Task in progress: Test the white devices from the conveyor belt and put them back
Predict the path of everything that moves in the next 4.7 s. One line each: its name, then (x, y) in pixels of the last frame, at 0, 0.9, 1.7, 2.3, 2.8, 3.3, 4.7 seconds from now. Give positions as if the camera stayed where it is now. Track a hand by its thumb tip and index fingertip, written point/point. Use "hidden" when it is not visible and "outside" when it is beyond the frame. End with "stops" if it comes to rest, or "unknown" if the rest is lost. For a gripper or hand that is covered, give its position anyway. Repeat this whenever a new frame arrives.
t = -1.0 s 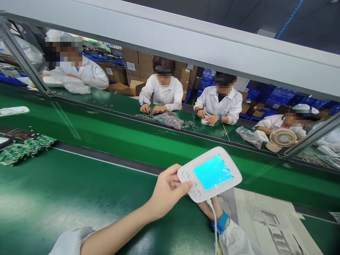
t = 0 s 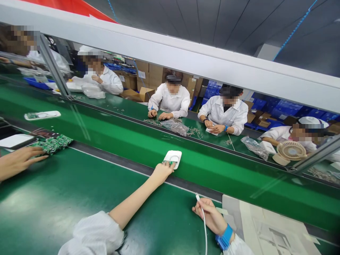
white device with LCD screen: (172, 160) (197, 170) stops
left hand: (173, 168)/(173, 166) (192, 200)/(190, 201) (189, 204)/(188, 205) (187, 203)/(185, 205) (165, 163)/(164, 154) (172, 168)/(174, 163) (175, 170)/(173, 176)

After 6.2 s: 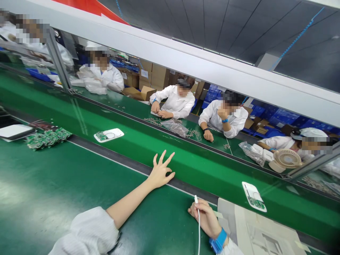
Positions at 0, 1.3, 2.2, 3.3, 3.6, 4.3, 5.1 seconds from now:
white device with LCD screen: (109, 135) (109, 135) (109, 135) (152, 147) (154, 149) (192, 180) (193, 181)
left hand: (175, 172)/(172, 175) (176, 175)/(175, 179) (174, 172)/(173, 176) (153, 152)/(151, 148) (151, 152)/(152, 147) (183, 185)/(186, 180) (185, 188)/(189, 182)
right hand: (196, 204)/(198, 213) (195, 204)/(198, 214) (195, 204)/(198, 214) (195, 203)/(198, 213) (195, 204)/(198, 213) (191, 203)/(188, 212) (188, 206)/(187, 218)

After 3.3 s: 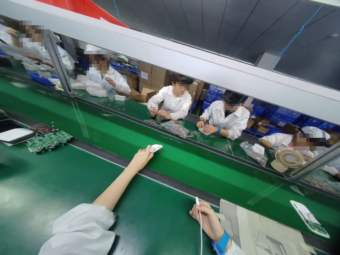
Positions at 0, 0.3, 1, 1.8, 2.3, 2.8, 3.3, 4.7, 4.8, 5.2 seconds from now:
white device with LCD screen: (152, 149) (155, 151) (189, 184) (190, 186) (190, 187) (189, 187) (200, 191) (199, 191) (198, 188) (189, 174)
white USB cable: (201, 222) (201, 224) (201, 227) (201, 230) (203, 232) (201, 230) (217, 233) (212, 230) (212, 230) (204, 233)
left hand: (153, 153)/(152, 150) (152, 154)/(152, 148) (185, 187)/(188, 181) (186, 190)/(190, 183) (188, 193)/(191, 185) (188, 193)/(191, 186) (197, 200)/(197, 193) (198, 203)/(196, 193) (197, 198)/(195, 190) (182, 174)/(182, 172)
right hand: (197, 205)/(199, 215) (196, 206)/(199, 215) (192, 205)/(190, 214) (189, 208)/(189, 220) (189, 207)/(189, 221) (190, 207)/(188, 219) (204, 196)/(193, 197) unknown

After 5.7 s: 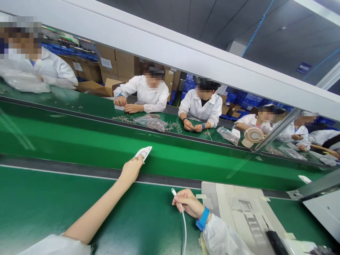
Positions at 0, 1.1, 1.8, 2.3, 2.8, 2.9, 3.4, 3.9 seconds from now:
white device with LCD screen: (141, 155) (178, 178) stops
white device with LCD screen: hidden (30, 219) (62, 233) (107, 209) (139, 192) (150, 182) (156, 185) (155, 185)
white USB cable: (184, 217) (184, 217) hidden hidden (171, 201) (174, 228) (174, 235) (175, 235)
left hand: (144, 162)/(141, 159) (152, 166)/(153, 166) outside/(75, 233) unknown

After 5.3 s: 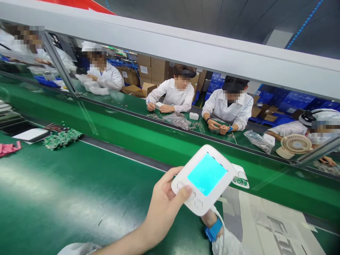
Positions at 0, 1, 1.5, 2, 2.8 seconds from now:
white device with LCD screen: (203, 179) (208, 193) (204, 186) (201, 182) (166, 143)
left hand: (192, 187)/(189, 171) (191, 201)/(189, 182) (187, 195)/(186, 176) (188, 188)/(186, 172) (163, 154)/(165, 145)

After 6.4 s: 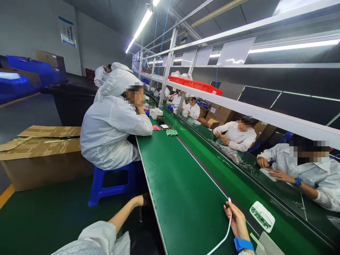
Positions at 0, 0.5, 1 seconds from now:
white USB cable: (228, 229) (218, 247) (217, 249)

